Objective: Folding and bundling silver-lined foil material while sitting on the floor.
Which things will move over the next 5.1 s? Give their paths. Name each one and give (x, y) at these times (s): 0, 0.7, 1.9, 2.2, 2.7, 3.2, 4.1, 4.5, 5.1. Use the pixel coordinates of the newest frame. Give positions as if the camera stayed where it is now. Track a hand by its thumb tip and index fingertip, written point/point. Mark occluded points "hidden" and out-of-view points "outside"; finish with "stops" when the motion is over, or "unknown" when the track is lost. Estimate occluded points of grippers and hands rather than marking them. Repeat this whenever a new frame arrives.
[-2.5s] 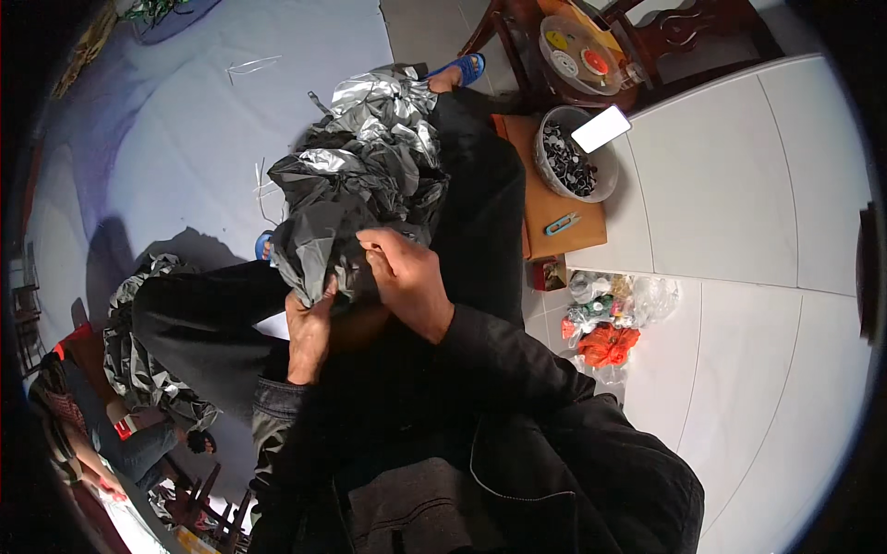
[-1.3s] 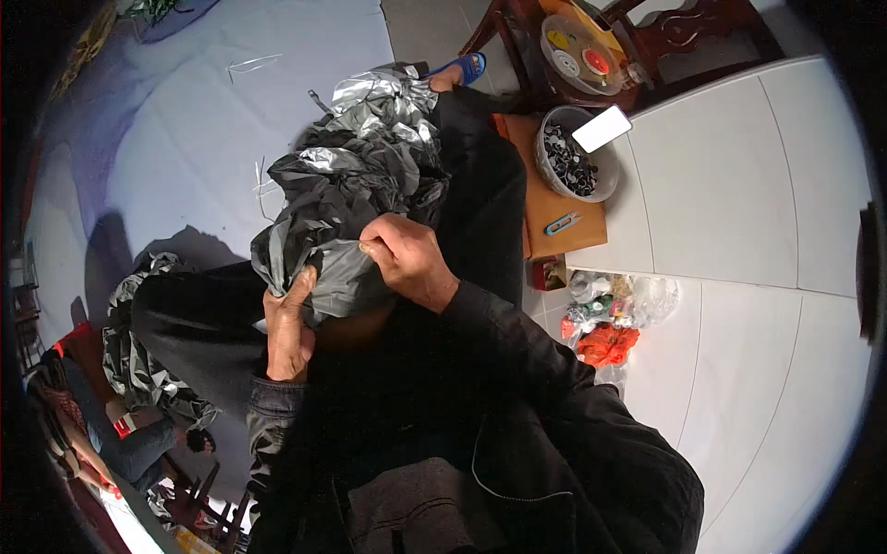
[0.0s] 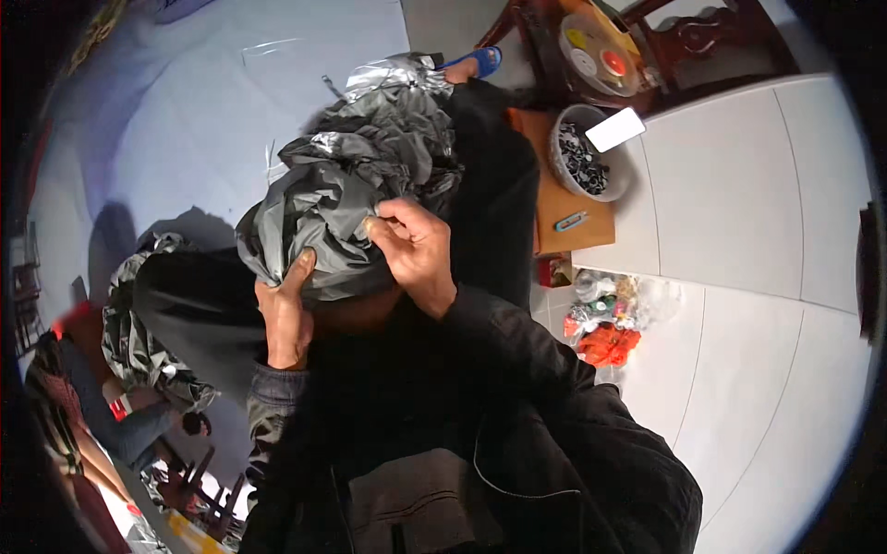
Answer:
silver and black crumpled fabric: (358, 183) (371, 175) (351, 193) (342, 194) (338, 195) (342, 195) (369, 169) (357, 183) (343, 196)
left hand: (311, 256)/(299, 232) (336, 274)/(325, 251) (341, 257)/(348, 245) (347, 259)/(343, 238) (364, 269)/(357, 243) (356, 265)/(347, 236) (355, 267)/(338, 236) (361, 264)/(354, 239) (358, 264)/(346, 241)
right hand: (368, 221)/(376, 211) (371, 235)/(382, 226) (430, 183)/(433, 191) (412, 211)/(415, 209) (382, 219)/(385, 211) (380, 210)/(389, 216) (364, 215)/(374, 220) (378, 206)/(388, 214) (379, 206)/(389, 224)

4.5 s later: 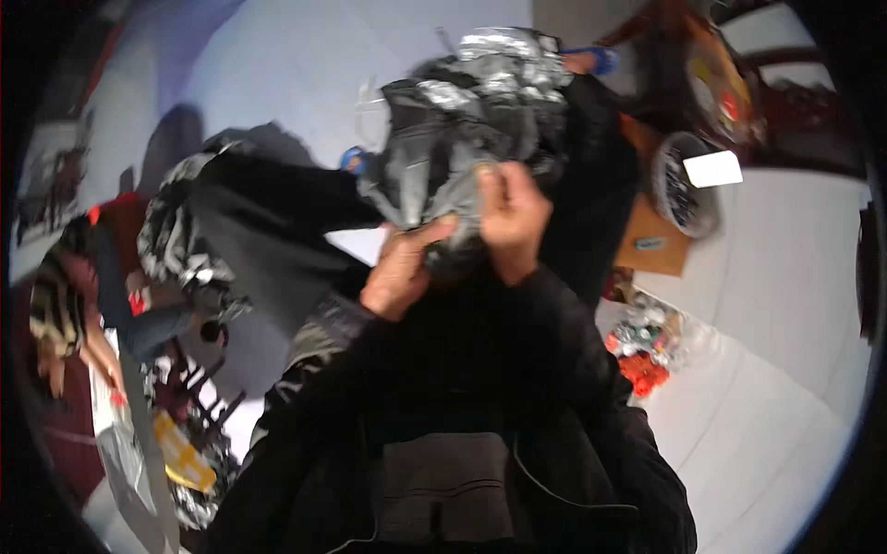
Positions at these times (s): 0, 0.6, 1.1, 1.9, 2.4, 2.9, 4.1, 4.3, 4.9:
silver and black crumpled fabric: (468, 141) (450, 150) (451, 151) (463, 148) (485, 140) (486, 142) (478, 143) (485, 144) (468, 140)
small blue thread snips: (649, 244) (649, 244) (649, 244) (649, 244) (649, 244) hidden (647, 269) (668, 227) (521, 197)
left hand: (452, 223)/(446, 196) (450, 222)/(437, 195) (453, 223)/(435, 193) (454, 217)/(451, 195) (448, 230)/(445, 198) (429, 219)/(428, 194) (407, 208)/(418, 191) (414, 208)/(424, 192) (422, 204)/(427, 183)
right hand: (486, 170)/(492, 181) (486, 171)/(491, 192) (493, 177)/(498, 197) (500, 177)/(500, 189) (483, 175)/(495, 182) (640, 223)/(639, 231) (652, 254)/(654, 252) (651, 228)/(649, 224) (526, 211)/(518, 211)

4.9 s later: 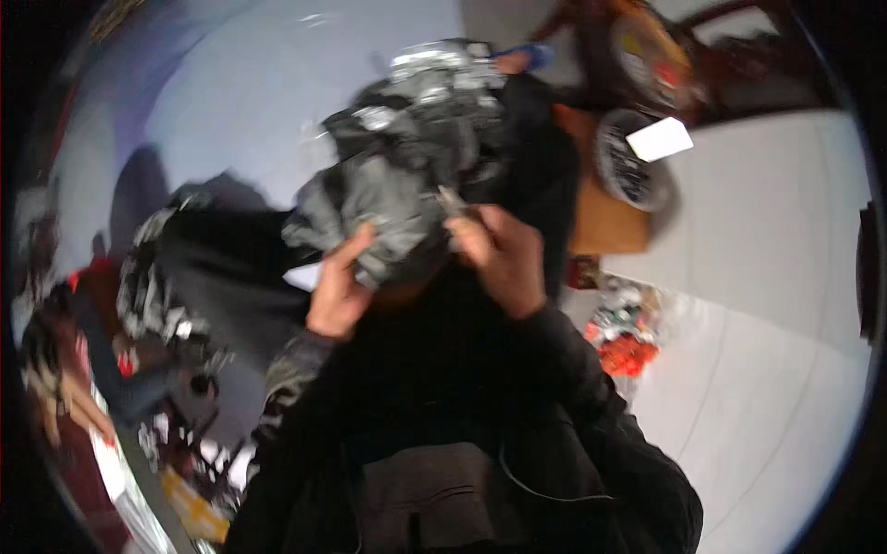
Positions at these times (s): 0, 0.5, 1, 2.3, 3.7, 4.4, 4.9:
silver and black crumpled fabric: (407, 159) (385, 168) (383, 168) (417, 158) (395, 170) (388, 173) (387, 172)
small blue thread snips: (456, 206) (434, 221) (414, 234) hidden (441, 202) (441, 202) (427, 202)
left hand: (371, 228)/(376, 207) (382, 218)/(386, 204) (389, 221)/(389, 201) (392, 244)/(383, 229) (424, 247)/(407, 215) (399, 233)/(396, 209) (392, 224)/(390, 208)
right hand: (466, 219)/(461, 220) (436, 242)/(444, 235) (437, 241)/(448, 239) (408, 254)/(416, 250) (432, 200)/(440, 204) (433, 193)/(445, 203) (440, 207)/(451, 198)

